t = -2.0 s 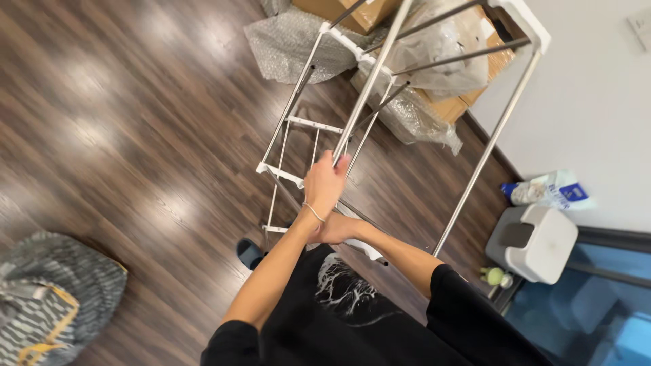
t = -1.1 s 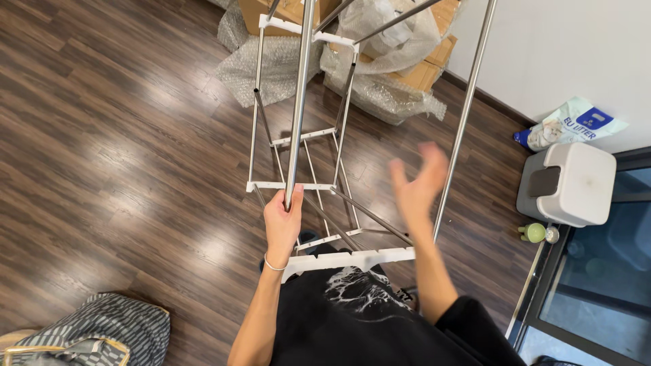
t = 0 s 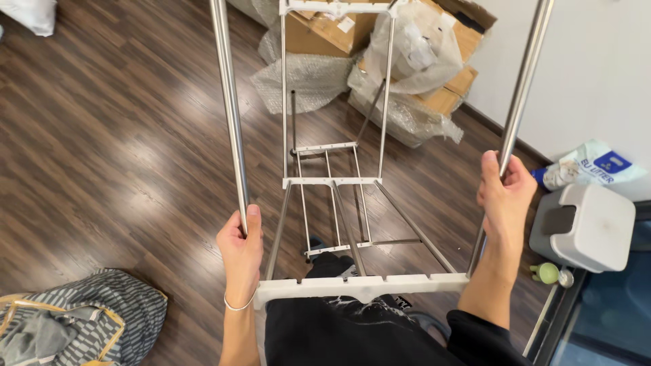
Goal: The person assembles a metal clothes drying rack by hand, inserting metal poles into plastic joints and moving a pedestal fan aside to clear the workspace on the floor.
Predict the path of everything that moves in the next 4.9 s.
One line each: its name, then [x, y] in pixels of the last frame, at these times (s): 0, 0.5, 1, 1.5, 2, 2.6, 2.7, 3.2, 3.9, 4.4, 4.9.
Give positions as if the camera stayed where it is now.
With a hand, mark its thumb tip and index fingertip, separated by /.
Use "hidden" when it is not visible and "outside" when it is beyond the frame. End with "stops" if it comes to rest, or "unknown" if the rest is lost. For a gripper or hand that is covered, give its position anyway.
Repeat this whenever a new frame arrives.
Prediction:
metal drying rack frame with white plastic joints: [356, 147] [254, 234] [32, 251] outside outside outside outside [58, 92] [93, 128] [70, 101] [90, 97]
left hand: [255, 207]/[257, 231] [133, 340]/[149, 359] outside outside/[0, 363] outside outside outside [37, 137]/[21, 139] [39, 178]/[34, 187] [40, 143]/[6, 142] [92, 97]/[86, 92]
right hand: [487, 153]/[486, 159] [455, 261]/[453, 277] [288, 250]/[292, 264] outside/[94, 11] [14, 87]/[25, 118] [34, 129]/[43, 144] [46, 129]/[52, 144] [77, 158]/[91, 167] [136, 75]/[139, 76] [133, 46]/[131, 34] [134, 45]/[132, 36]

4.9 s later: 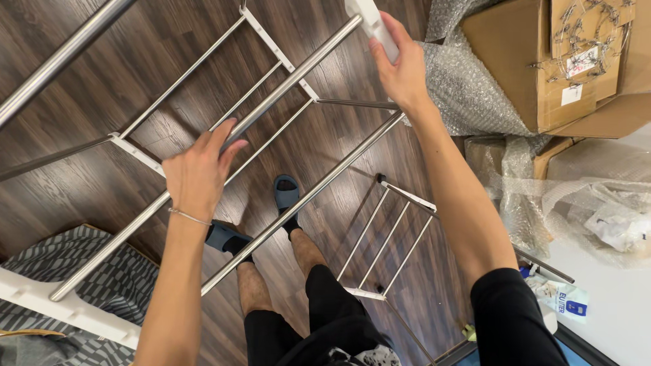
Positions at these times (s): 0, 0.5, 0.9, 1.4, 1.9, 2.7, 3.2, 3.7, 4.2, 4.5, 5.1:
metal drying rack frame with white plastic joints: [234, 132] [234, 125] [227, 130] [192, 165] [161, 194] [141, 213] [145, 211] [157, 201] [163, 193] [170, 187] [204, 152]
left hand: [243, 143]/[231, 119] [241, 139]/[228, 118] [244, 146]/[224, 117] [42, 324]/[68, 292] [85, 333]/[61, 322] [138, 352]/[129, 340] [133, 351]/[137, 326] [140, 344]/[148, 319] [142, 339]/[150, 314] [147, 335]/[156, 311] [107, 334]/[137, 284]
right hand: [373, 40]/[382, 11] [372, 44]/[380, 16] [365, 46]/[372, 21] [356, 4]/[353, 17] [195, 258]/[180, 237] [167, 331]/[159, 323] [169, 334]/[163, 326] [173, 329]/[170, 321] [176, 325]/[171, 317] [174, 327]/[169, 318] [433, 49]/[436, 50]

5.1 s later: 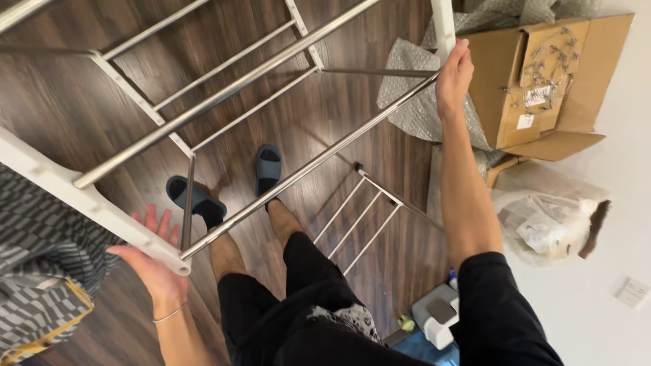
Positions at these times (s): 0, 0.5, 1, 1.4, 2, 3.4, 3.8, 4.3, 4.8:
metal drying rack frame with white plastic joints: [249, 81] [250, 86] [233, 86] [242, 80] [287, 55] [258, 79] [242, 83] [194, 123] [182, 118]
left hand: [110, 253]/[134, 213] [116, 244]/[129, 216] [91, 198]/[9, 200] [346, 64]/[340, 30] [400, 12]/[391, 5] [367, 38]/[352, 4] outside/[32, 200] outside outside
right hand: [467, 38]/[462, 42] [440, 69]/[443, 67] [424, 72]/[433, 70] [415, 15]/outside [410, 11]/outside [406, 27]/outside outside outside [8, 111]/outside

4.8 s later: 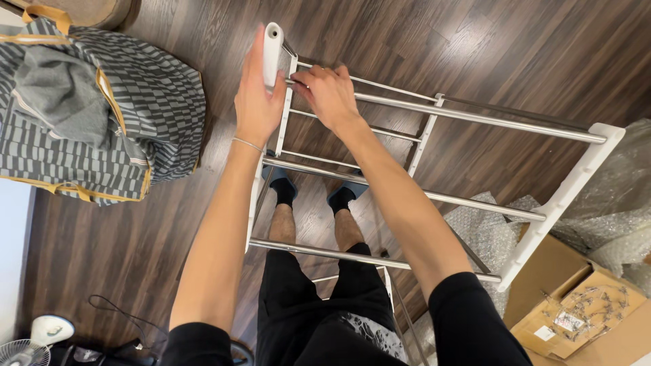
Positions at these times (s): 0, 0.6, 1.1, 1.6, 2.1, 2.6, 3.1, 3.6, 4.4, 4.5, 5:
metal drying rack frame with white plastic joints: [381, 168] [383, 168] [382, 172] [385, 171] [400, 170] [416, 175] [419, 169] [396, 173] [387, 177] [389, 174] [418, 134]
left hand: [279, 74]/[258, 26] [279, 68]/[261, 22] [274, 71]/[254, 23] [281, 69]/[263, 25] [287, 72]/[268, 27] [274, 32]/[273, 16] [239, 82]/[258, 72] [250, 108]/[269, 108] [242, 181]/[266, 179] [244, 181]/[269, 181] [275, 129]/[277, 117]
right hand: [296, 88]/[296, 79] [302, 61]/[306, 49] [304, 50]/[309, 38] [305, 59]/[311, 48] [363, 65]/[382, 37] [639, 146]/[597, 142] [613, 192]/[550, 179] [586, 193]/[518, 189] [521, 248]/[478, 242] [523, 244]/[481, 238] [554, 230]/[523, 235]

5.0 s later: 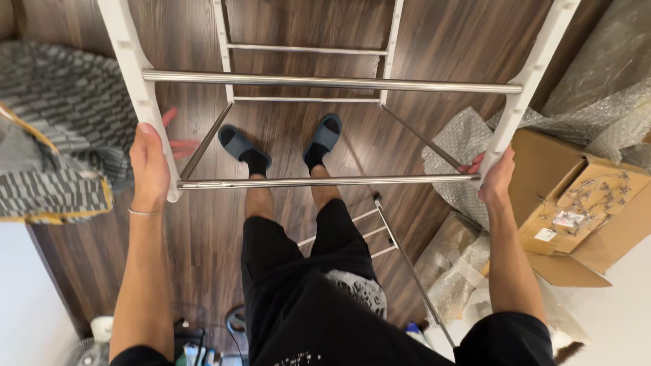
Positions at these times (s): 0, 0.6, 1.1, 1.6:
metal drying rack frame with white plastic joints: [325, 79] [391, 39] [413, 36] [427, 27]
left hand: [140, 123]/[158, 105] [218, 9]/outside outside [253, 103]/[238, 102]
right hand: [512, 144]/[481, 157] [567, 139]/[528, 131] [614, 95]/[558, 83] [532, 136]/[579, 133]

